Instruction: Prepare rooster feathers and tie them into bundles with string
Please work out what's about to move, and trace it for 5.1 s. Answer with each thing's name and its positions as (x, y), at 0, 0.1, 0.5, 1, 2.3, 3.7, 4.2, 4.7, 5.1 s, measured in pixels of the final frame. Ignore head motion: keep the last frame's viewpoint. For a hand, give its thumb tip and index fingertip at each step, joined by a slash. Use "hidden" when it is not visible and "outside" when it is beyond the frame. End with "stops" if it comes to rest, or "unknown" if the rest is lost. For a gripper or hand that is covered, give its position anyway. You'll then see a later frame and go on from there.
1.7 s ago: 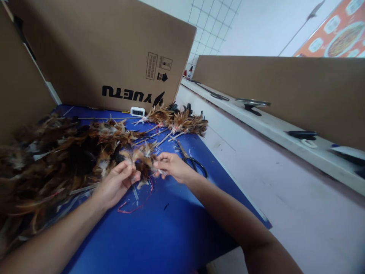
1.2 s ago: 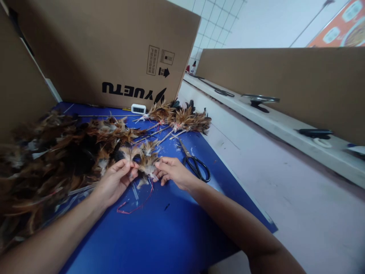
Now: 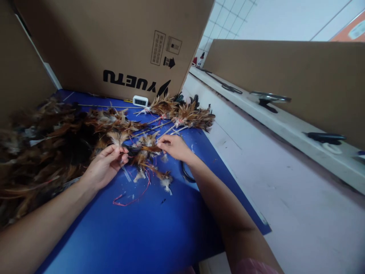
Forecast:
small bunch of tan feathers: (118, 141) (118, 141) (119, 141) (120, 142) (120, 142) (117, 140) (117, 140) (120, 143) (127, 148)
single brown feather: (151, 148) (151, 145) (164, 131) (165, 149) hidden hidden hidden hidden hidden
left hand: (123, 150)/(121, 152) (123, 150)/(121, 152) (123, 152)/(121, 153) (124, 152)/(122, 155) (124, 151)/(121, 155) (122, 150)/(120, 153) (121, 149)/(119, 152) (125, 152)/(123, 155) (130, 157)/(129, 159)
right hand: (158, 145)/(158, 147) (161, 141)/(162, 143) (170, 131)/(175, 133) (168, 139)/(170, 137) (160, 123)/(158, 124) (148, 124)/(149, 127) (134, 140)/(137, 143) (145, 131)/(149, 136) (137, 133)/(143, 137)

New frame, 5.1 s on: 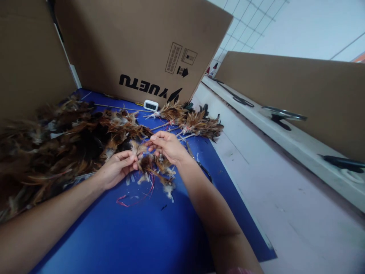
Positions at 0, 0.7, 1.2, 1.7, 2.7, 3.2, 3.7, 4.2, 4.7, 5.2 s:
small bunch of tan feathers: (136, 150) (134, 147) (135, 148) (145, 160) (152, 161) (160, 165) (166, 172) (151, 157) (126, 139) (123, 138)
left hand: (138, 158)/(137, 160) (135, 156)/(134, 157) (136, 157)/(135, 159) (143, 169)/(139, 173) (151, 172)/(144, 173) (162, 177)/(159, 178) (166, 182)/(164, 186) (149, 163)/(147, 165) (129, 147)/(125, 148) unknown
right hand: (148, 137)/(153, 141) (146, 143)/(148, 145) (144, 143)/(152, 148) (161, 135)/(167, 140) (167, 168)/(168, 169) (168, 174)/(168, 170) (180, 181)/(180, 170) (197, 175)/(197, 171) (175, 153)/(171, 155) (153, 142)/(151, 144)

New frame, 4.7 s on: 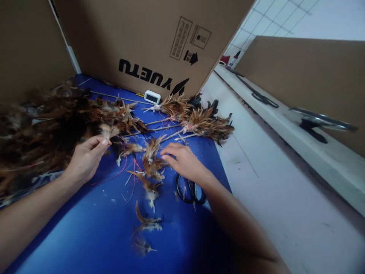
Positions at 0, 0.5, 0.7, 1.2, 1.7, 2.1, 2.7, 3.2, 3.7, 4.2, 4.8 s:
small bunch of tan feathers: (108, 133) (105, 132) (104, 131) (101, 130) (83, 123) (115, 142) (104, 132) (112, 137) (120, 144) (147, 178) (134, 172)
brown feather tuft with white down: (150, 191) (150, 191) (150, 191) (150, 191) (150, 191) (150, 191) (150, 191) (150, 191) (150, 191) (152, 192) (151, 181)
red string: (125, 164) (125, 164) (125, 164) (125, 164) (125, 164) (125, 164) (125, 162) (148, 153) (134, 154) (120, 155) (120, 155)
right hand: (164, 155)/(160, 157) (144, 139)/(142, 140) (142, 138)/(141, 140) (155, 130)/(160, 133) (169, 169)/(173, 164) (157, 179)/(153, 177) (128, 169)/(130, 173) (148, 160)/(155, 157) (178, 176)/(177, 172) (157, 208)/(157, 211) (165, 194)/(162, 193)

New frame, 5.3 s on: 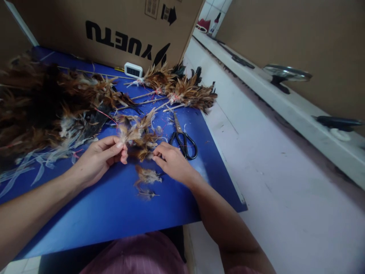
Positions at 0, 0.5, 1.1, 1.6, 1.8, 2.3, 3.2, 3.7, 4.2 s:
small bunch of tan feathers: (128, 135) (140, 151) (140, 149) (137, 146) (138, 148) (137, 148) (132, 140) (134, 140) (143, 153)
left hand: (126, 146)/(123, 151) (138, 159)/(137, 166) (137, 154)/(135, 164) (135, 153)/(132, 163) (136, 154)/(132, 165) (132, 152)/(130, 162) (123, 149)/(124, 155) (130, 153)/(128, 157) (138, 161)/(136, 168)
right hand: (156, 157)/(155, 159) (147, 157)/(146, 162) (149, 160)/(148, 160) (145, 161)/(146, 159) (141, 165)/(144, 158) (146, 160)/(150, 162) (164, 140)/(163, 138) (151, 153)/(151, 148) (141, 164)/(144, 159)

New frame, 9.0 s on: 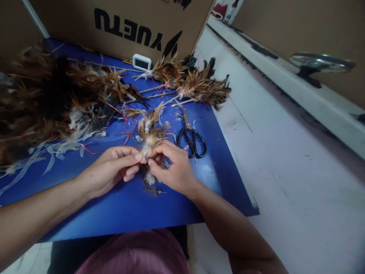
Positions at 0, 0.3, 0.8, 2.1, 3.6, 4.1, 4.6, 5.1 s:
small bunch of tan feathers: (150, 144) (151, 143) (152, 143) (152, 151) (156, 156) (152, 150) (151, 147) (151, 147)
left hand: (145, 156)/(145, 163) (145, 157)/(144, 164) (146, 159)/(144, 167) (145, 161)/(145, 167) (147, 164)/(145, 173) (148, 160)/(145, 168) stops

